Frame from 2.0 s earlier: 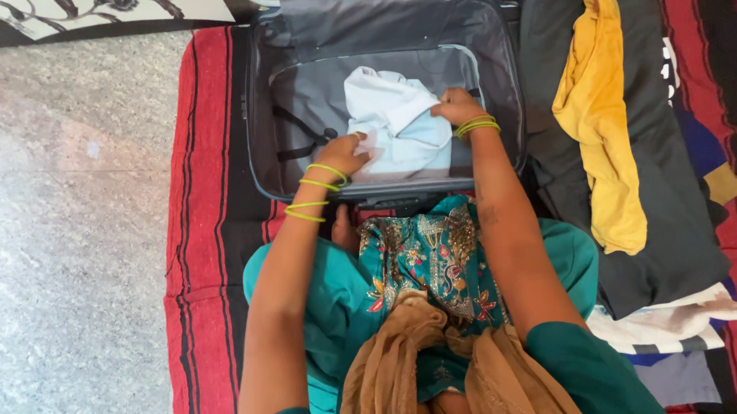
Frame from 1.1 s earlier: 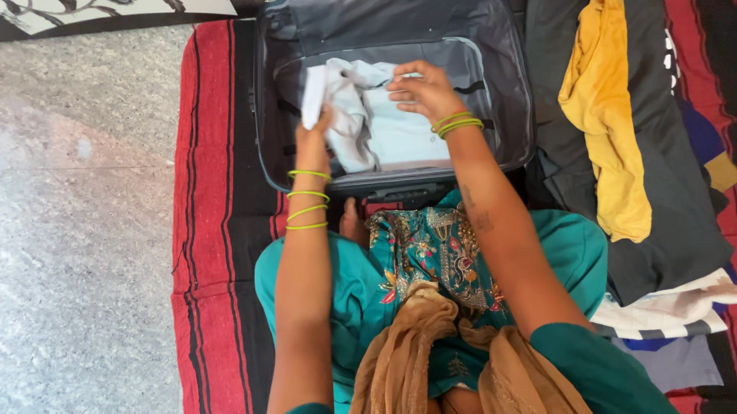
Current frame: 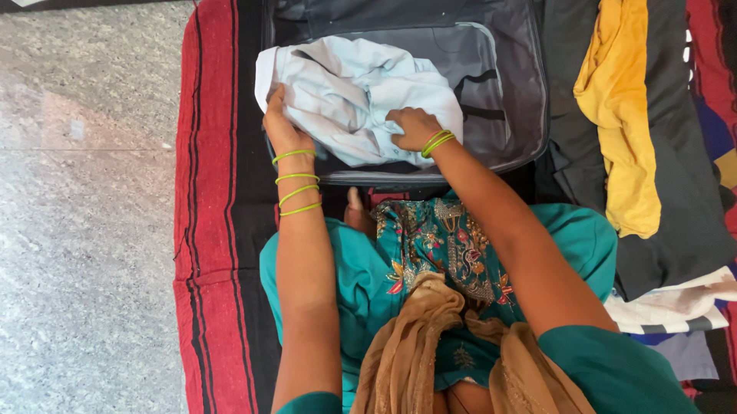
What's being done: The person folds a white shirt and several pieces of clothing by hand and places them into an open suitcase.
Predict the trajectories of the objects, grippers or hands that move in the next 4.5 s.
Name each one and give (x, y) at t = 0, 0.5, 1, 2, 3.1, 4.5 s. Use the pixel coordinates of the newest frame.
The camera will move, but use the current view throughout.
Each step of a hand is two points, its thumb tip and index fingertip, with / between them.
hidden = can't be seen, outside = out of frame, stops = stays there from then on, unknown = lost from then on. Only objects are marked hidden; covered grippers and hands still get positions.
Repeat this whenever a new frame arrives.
white long-sleeved shirt: (359, 99) (360, 100) (388, 99) (388, 106) (379, 100) (382, 103)
left hand: (280, 89)/(284, 81) (276, 88)/(281, 78) (268, 88)/(276, 73) (265, 90)/(276, 80) (240, 95)/(250, 70) (294, 95)/(296, 90)
right hand: (393, 141)/(387, 118) (401, 124)/(403, 107) (524, 63)/(521, 59) (411, 94)/(407, 83) (491, 51)/(498, 38) (380, 55)/(380, 16)

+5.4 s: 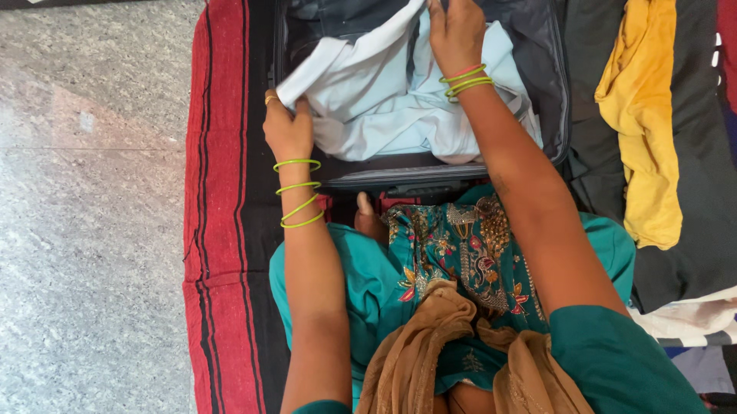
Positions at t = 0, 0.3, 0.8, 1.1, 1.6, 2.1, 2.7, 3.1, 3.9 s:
white long-sleeved shirt: (397, 94) (389, 90) (391, 89) (389, 90) (380, 105) (391, 104) (396, 100) (395, 95) (382, 86)
left hand: (300, 100)/(289, 97) (278, 86)/(271, 93) (295, 105)/(287, 82) (285, 91)/(269, 90) (263, 90)/(262, 77) (276, 79)/(291, 106) (314, 107)/(297, 69) (304, 94)/(286, 66) (304, 87)/(281, 75)
right hand: (432, 1)/(440, 1) (407, 29)/outside outside/(436, 6) (417, 11)/outside (399, 76)/(371, 62) (373, 60)/(387, 37) (395, 65)/(378, 58) (401, 58)/(412, 42) (401, 24)/(392, 8)

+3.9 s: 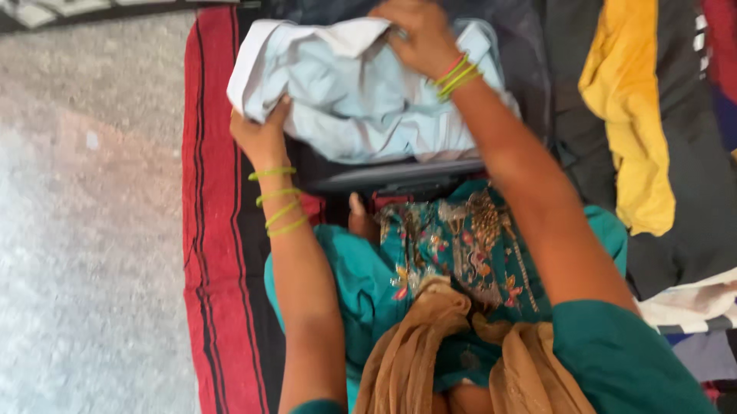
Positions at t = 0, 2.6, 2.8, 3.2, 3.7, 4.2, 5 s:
white long-sleeved shirt: (366, 92) (436, 37) (494, 78) (482, 115) (472, 150) (421, 139) (421, 165)
right hand: (381, 32)/(372, 17) outside (630, 25)/outside outside (623, 78)/(619, 36) (484, 39)/(479, 15) (468, 179)/(485, 176)

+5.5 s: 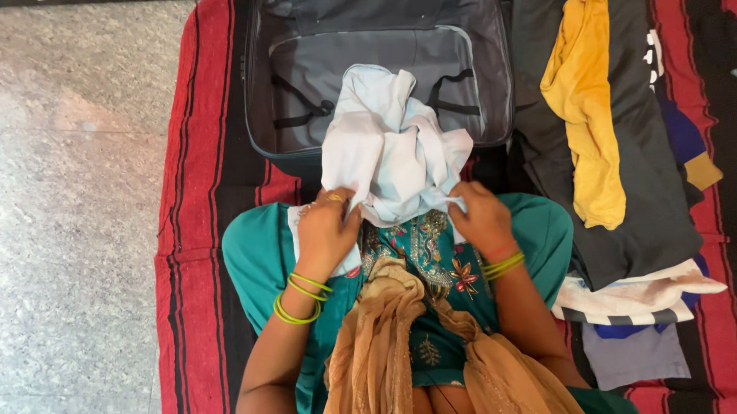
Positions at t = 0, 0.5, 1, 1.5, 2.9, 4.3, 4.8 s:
white long-sleeved shirt: (389, 155) (390, 165) (395, 170) (409, 173) (399, 199) (402, 203) (397, 210)
left hand: (360, 211)/(354, 197) (316, 172)/(300, 168) (372, 203)/(351, 192) (347, 186)/(347, 149) (362, 283)/(355, 283) (328, 222)/(373, 220) (344, 262)/(320, 273)
right hand: (444, 207)/(450, 197) (471, 169)/(476, 161) (448, 176)/(432, 171) (478, 182)/(446, 165) (449, 281)/(445, 269) (466, 239)/(452, 250) (461, 277)/(470, 270)

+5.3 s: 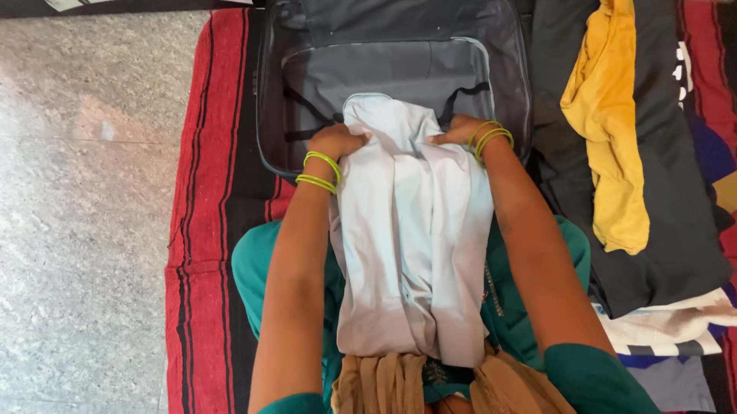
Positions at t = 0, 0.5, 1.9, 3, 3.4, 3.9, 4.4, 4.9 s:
white long-sleeved shirt: (411, 230) (412, 173) (403, 191) (409, 195) (405, 195) (404, 184) (403, 190) (401, 177)
left hand: (365, 133)/(346, 138) (379, 72)/(362, 45) (388, 163)/(378, 157) (328, 121)/(330, 114) (350, 147)/(357, 122) (325, 105)/(333, 100) (327, 111)/(336, 105) (300, 94)/(316, 90)
right hand: (435, 138)/(453, 130) (466, 66)/(480, 47) (423, 200)/(422, 191) (491, 122)/(488, 113) (475, 135)/(479, 126) (470, 105)/(467, 92) (450, 143)/(449, 121) (481, 111)/(465, 100)

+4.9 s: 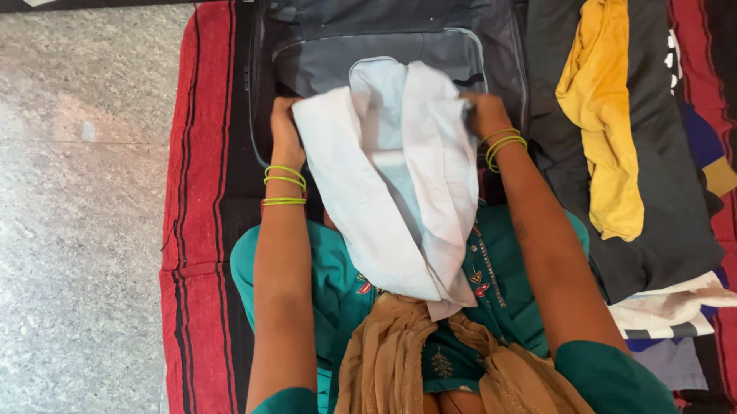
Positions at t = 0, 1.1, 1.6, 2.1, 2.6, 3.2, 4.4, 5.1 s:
white long-sleeved shirt: (397, 178) (397, 164) (400, 167) (397, 154) (395, 161) (395, 159) (399, 164) (406, 169)
left hand: (294, 97)/(309, 94) (333, 90)/(341, 53) (348, 127)/(349, 125) (397, 205)/(379, 164) (339, 195)/(324, 181) (350, 203)/(354, 190) (350, 184)/(366, 174) (365, 200)/(372, 188)
right hand: (474, 111)/(458, 100) (467, 81)/(462, 60) (468, 127)/(468, 126) (426, 201)/(417, 165) (453, 199)/(440, 188) (445, 185)/(444, 170) (458, 186)/(431, 183) (464, 209)/(436, 195)

